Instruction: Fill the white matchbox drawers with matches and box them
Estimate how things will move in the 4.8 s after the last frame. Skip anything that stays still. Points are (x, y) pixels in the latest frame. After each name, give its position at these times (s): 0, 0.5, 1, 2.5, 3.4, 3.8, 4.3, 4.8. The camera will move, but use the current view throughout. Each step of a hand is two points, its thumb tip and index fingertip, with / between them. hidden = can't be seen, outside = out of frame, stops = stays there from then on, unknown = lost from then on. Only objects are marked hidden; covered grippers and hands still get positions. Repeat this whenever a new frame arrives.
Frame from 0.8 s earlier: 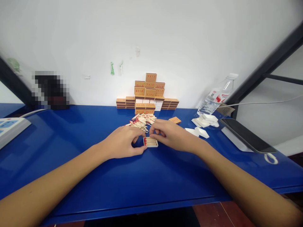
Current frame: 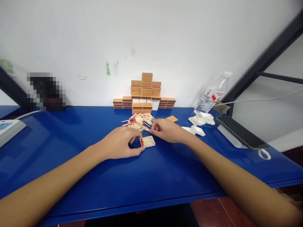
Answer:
small bunch of red-tipped matches: (147, 129) (149, 130) (149, 130) (145, 138) (146, 139) (146, 139) (148, 145) (148, 145)
right hand: (150, 130)/(154, 133) (153, 130)/(156, 133) (154, 130)/(157, 133) (155, 138)/(157, 141) (154, 138)/(157, 140) (151, 136)/(155, 138) (147, 133)/(150, 135) (154, 134)/(154, 132)

